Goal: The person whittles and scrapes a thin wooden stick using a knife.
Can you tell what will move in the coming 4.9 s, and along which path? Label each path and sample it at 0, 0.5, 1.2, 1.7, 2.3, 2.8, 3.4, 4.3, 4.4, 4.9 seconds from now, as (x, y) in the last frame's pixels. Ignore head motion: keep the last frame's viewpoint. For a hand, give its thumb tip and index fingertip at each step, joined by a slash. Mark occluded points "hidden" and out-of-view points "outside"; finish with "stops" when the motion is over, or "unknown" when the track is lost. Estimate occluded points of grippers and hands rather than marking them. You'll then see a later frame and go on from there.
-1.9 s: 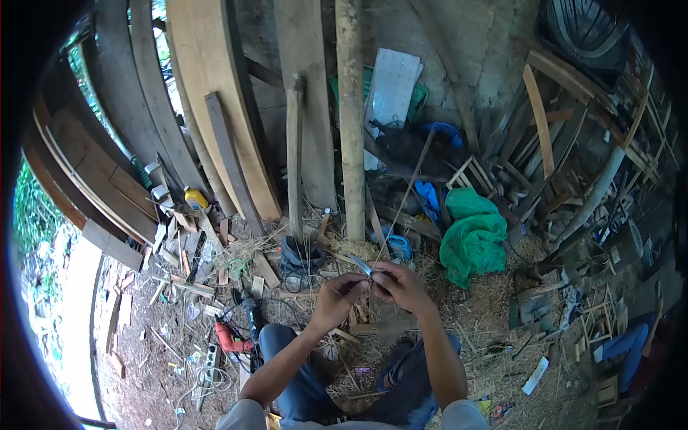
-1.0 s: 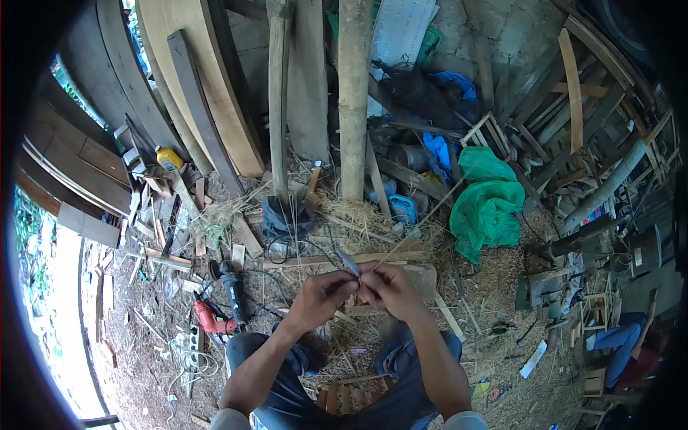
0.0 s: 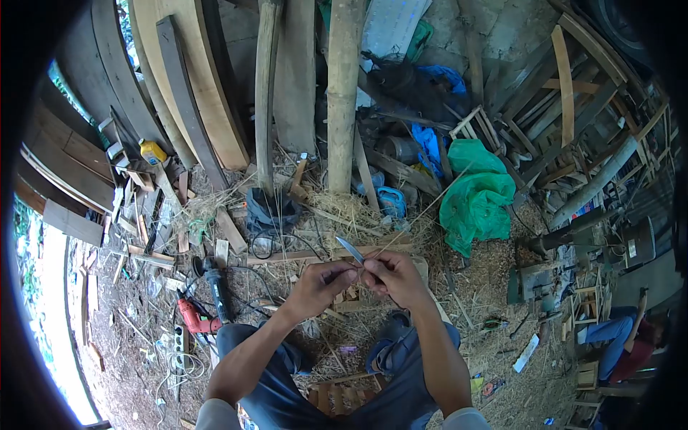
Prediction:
steel knife with dark handle: (363, 261) (425, 237) (372, 292) (368, 289) (475, 259) (350, 291) (373, 297) (390, 285) (390, 284) (385, 283)
thin wooden stick: (400, 234) (413, 243) (365, 288) (396, 268) (425, 277) (400, 257) (415, 262) (421, 267) (421, 267) (409, 269)
left hand: (353, 276)/(356, 273) (348, 289)/(349, 286) (296, 333)/(302, 326) (324, 318)/(324, 316) (318, 311)/(315, 317) (334, 308)/(336, 303) (327, 313)/(331, 318) (334, 308)/(331, 322) stops
right hand: (367, 262)/(362, 265) (427, 233)/(415, 236) (371, 279)/(362, 283) (375, 283)/(364, 288) (481, 253)/(463, 251) (353, 297)/(342, 296) (373, 298)/(360, 292) (393, 286)/(382, 277) (392, 285)/(380, 278) (384, 283)/(375, 280)

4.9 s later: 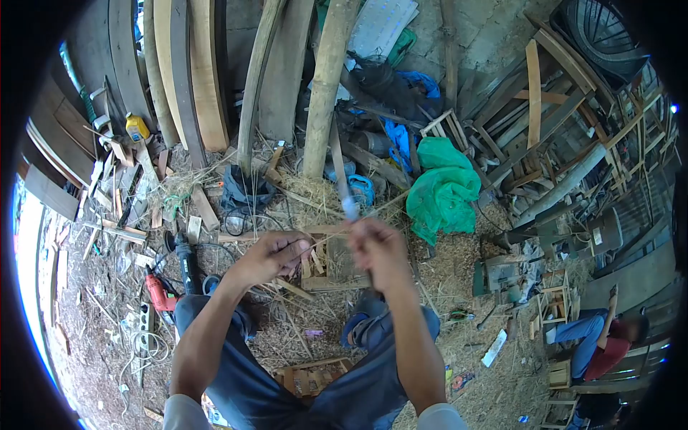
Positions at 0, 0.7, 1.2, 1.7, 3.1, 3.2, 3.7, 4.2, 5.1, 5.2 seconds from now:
steel knife with dark handle: (356, 228) (370, 208) (407, 205) (340, 223) (387, 213) (361, 224) (338, 230) (354, 222) (376, 213) (390, 211)
thin wooden stick: (378, 212) (384, 198) (386, 210) (379, 202) (361, 179) (364, 187) (379, 208) (376, 212) (369, 216) (368, 220)
left hand: (308, 242)/(304, 259) (308, 238)/(303, 256) (295, 241)/(292, 237) (322, 238)/(323, 236) (307, 228)/(307, 228) (310, 229)/(310, 226) (321, 244)/(324, 240) (321, 246)/(322, 244) (305, 247)/(307, 245) (305, 248)/(307, 246)
right hand: (355, 225)/(347, 227) (368, 211)/(357, 211) (409, 204)/(399, 202) (343, 229)/(333, 230) (385, 218)/(380, 204) (362, 228)/(356, 211) (343, 232)/(334, 236) (356, 227)/(348, 231) (378, 217)/(366, 216) (392, 213)/(380, 214)

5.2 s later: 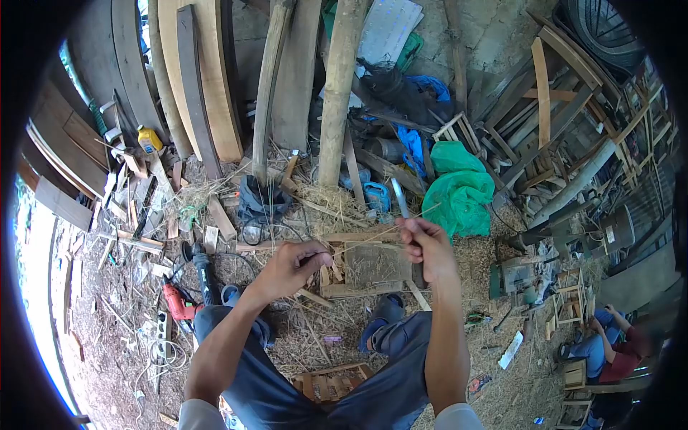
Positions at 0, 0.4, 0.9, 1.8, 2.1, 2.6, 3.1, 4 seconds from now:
steel knife with dark handle: (407, 219) (443, 212) (349, 237) (372, 228) (415, 223) (406, 226) (391, 232) (393, 230)
thin wooden stick: (387, 229) (386, 238) (395, 220) (397, 221) (394, 227) (392, 235) (399, 234) (350, 221)
left hand: (326, 258)/(327, 257) (323, 261)/(322, 263) (333, 252)/(333, 245) (338, 254)/(342, 246) (329, 253)/(334, 246) (332, 258)/(335, 251) (335, 257)/(339, 250) (310, 233)/(307, 230)
right hand: (409, 221)/(398, 222) (450, 209)/(438, 211) (351, 243)/(341, 239) (376, 233)/(363, 234) (423, 221)/(408, 221) (409, 225)/(394, 232) (397, 232)/(386, 241) (401, 228)/(394, 222)

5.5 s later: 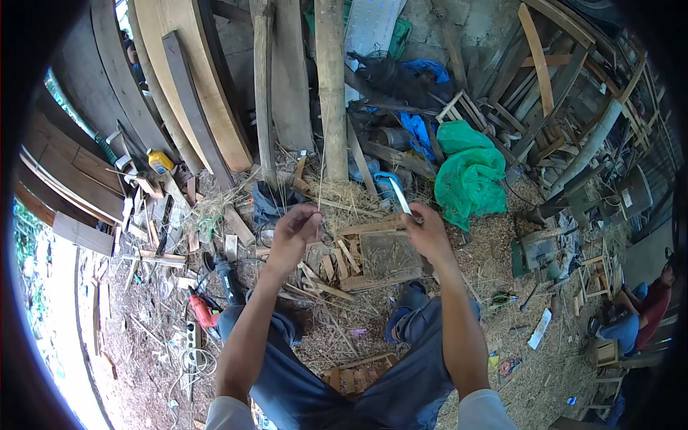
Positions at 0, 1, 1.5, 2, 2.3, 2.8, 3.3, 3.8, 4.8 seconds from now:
steel knife with dark handle: (409, 213) (365, 236) (343, 242) (370, 217) (356, 225) (380, 214) (357, 228) (414, 193) (370, 217)
thin wooden stick: (319, 199) (270, 195) (291, 193) (361, 222) (387, 205) (384, 214) (385, 211) (366, 218) (371, 216)
left hand: (319, 216)/(320, 216) (251, 185)/(253, 185) (293, 196)/(292, 191) (347, 248)/(350, 243) (338, 238)/(339, 237) (337, 247)/(336, 246) (336, 242)/(335, 240) (324, 245)/(324, 244) (331, 244)/(330, 244)
right hand: (404, 215)/(404, 211) (356, 244)/(359, 239) (333, 252)/(336, 253) (366, 212)/(353, 213) (362, 220)/(354, 223) (382, 214)/(375, 220) (357, 234)/(354, 236) (412, 191)/(402, 195) (368, 217)/(363, 223)

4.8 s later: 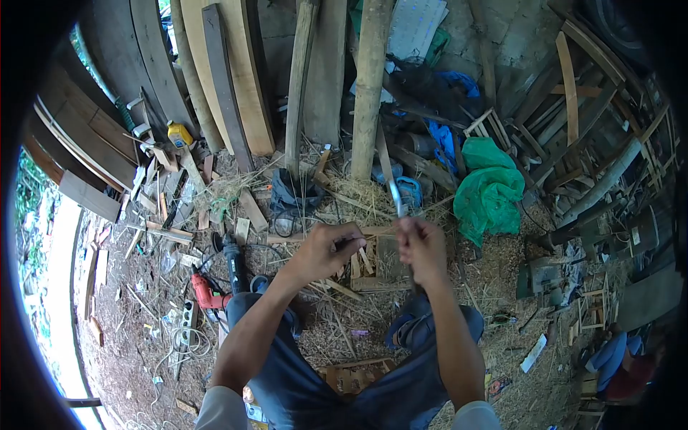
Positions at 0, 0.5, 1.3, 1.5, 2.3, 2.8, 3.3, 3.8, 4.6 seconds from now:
steel knife with dark handle: (403, 220) (420, 214) (460, 211) (465, 212) (444, 217) (437, 208) (433, 218) (433, 216) (426, 217)
thin wooden stick: (406, 219) (404, 219) (400, 214) (407, 219) (395, 203) (394, 220) (396, 222) (391, 225) (380, 226)
left hand: (363, 241)/(362, 241) (359, 242)/(358, 240) (347, 237)/(343, 238) (353, 240)/(349, 239) (368, 230)/(371, 229) (368, 239)/(369, 235) (369, 236)/(370, 232) stops
right hand: (402, 220)/(395, 225) (418, 212)/(410, 217) (465, 201)/(449, 202) (465, 201)/(452, 201) (437, 210)/(431, 212) (439, 206)/(424, 210) (406, 220)/(412, 224) (430, 216)/(420, 228) (419, 219)/(413, 228)

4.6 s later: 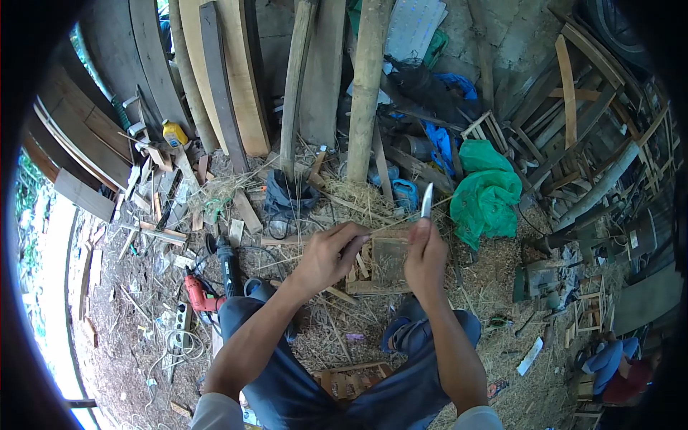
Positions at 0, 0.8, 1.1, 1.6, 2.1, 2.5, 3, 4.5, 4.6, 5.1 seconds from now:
steel knife with dark handle: (425, 221) (382, 238) (418, 228) (426, 226) (406, 228) (390, 233) (418, 226) (439, 227) (431, 231) (423, 233)
thin wooden stick: (376, 230) (367, 236) (362, 237) (368, 235) (369, 235) (371, 236) (364, 236) (358, 238) (365, 239) (370, 237)
right hand: (417, 223)/(410, 233) (382, 242)/(380, 246) (406, 231)/(399, 241) (409, 230)/(401, 241) (398, 231)/(396, 243) (392, 236)/(388, 244) (410, 229)/(402, 236) (431, 213)/(422, 226) (422, 217)/(417, 229) (412, 222)/(408, 232)

